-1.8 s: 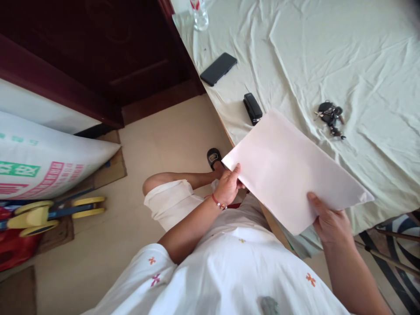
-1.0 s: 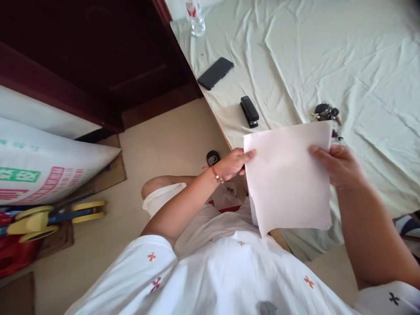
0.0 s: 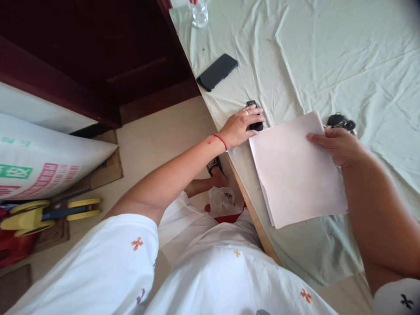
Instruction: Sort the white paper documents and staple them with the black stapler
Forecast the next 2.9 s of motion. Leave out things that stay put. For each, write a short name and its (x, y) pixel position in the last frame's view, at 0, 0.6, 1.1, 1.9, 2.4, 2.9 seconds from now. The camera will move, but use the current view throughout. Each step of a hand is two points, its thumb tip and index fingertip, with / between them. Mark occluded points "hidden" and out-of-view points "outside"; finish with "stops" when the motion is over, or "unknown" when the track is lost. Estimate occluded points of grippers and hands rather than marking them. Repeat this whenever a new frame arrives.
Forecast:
stack of white paper documents: (297, 171) (298, 170) (298, 172) (274, 192) (273, 188) (275, 188)
left hand: (258, 134)/(265, 124) (258, 128)/(262, 121) (258, 131)/(263, 122) (238, 167)/(247, 171) (249, 180)/(248, 179) (238, 172)/(246, 173)
right hand: (306, 136)/(308, 141) (307, 138)/(307, 141) (308, 140)/(308, 142) (302, 166)/(299, 169) (296, 173)/(300, 168) unknown

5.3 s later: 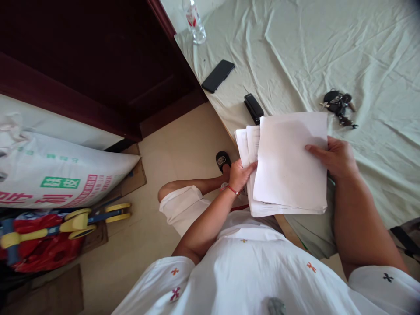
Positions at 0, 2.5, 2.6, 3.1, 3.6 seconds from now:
stack of white paper documents: (286, 164) (289, 161) (289, 161) (289, 167) (278, 167)
right hand: (305, 148)/(309, 145) (309, 144)/(314, 141) (310, 143)/(314, 141) (308, 148)/(317, 140) (370, 135)/(383, 137)

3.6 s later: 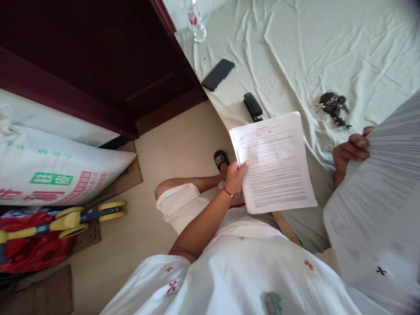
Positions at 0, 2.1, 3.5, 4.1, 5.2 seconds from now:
stack of white paper documents: (276, 164) (285, 160) (292, 168) (296, 149) (291, 151)
left hand: (251, 161)/(250, 160) (251, 160)/(251, 160) (247, 154)/(250, 159) (250, 147)/(253, 156) (253, 155)/(260, 152)
right hand: (363, 134)/(375, 136) (304, 144)/(309, 145) (339, 137)/(339, 135) (317, 139)/(325, 135) (309, 140)/(314, 141)

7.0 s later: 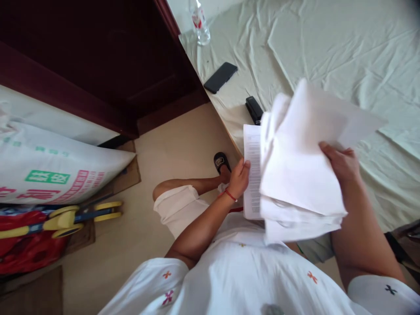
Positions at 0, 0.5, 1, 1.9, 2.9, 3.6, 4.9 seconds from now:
stack of white paper documents: (299, 164) (289, 158) (287, 160) (288, 160) (279, 174) (290, 167) (283, 169)
left hand: (251, 159)/(255, 162) (245, 160)/(250, 167) (247, 162)/(250, 172) (248, 161)/(250, 173) (248, 158)/(255, 165) stops
right hand: (321, 144)/(324, 141) (311, 149)/(316, 144) (308, 149)/(312, 144) (309, 147)/(312, 144) (328, 145)/(329, 143) (310, 150)/(311, 150) unknown

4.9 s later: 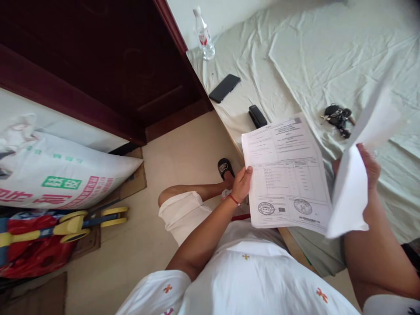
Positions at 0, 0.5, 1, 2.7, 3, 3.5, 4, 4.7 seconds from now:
stack of white paper documents: (287, 175) (288, 177) (300, 176) (293, 177) (290, 177) (287, 178) (288, 181) (287, 177)
left hand: (253, 166)/(258, 169) (256, 164)/(259, 172) (253, 164)/(256, 173) (253, 166)/(258, 172) (252, 167)/(257, 175) (256, 169)/(260, 173) (255, 169)/(259, 175) (255, 168)/(258, 178)

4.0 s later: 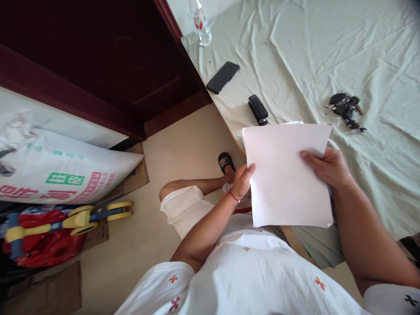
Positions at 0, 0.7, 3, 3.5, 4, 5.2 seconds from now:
stack of white paper documents: (289, 175) (288, 171) (317, 165) (327, 156) (318, 154) (279, 182)
left hand: (255, 163)/(259, 169) (255, 163)/(258, 172) (262, 149)/(263, 144) (263, 149)/(265, 140) (262, 142)/(260, 143) (256, 177)/(251, 170)
right hand: (301, 153)/(301, 157) (309, 148)/(314, 138) (350, 166)/(353, 161) (352, 175)/(369, 165) (339, 172)/(347, 164) (323, 168)/(320, 162)

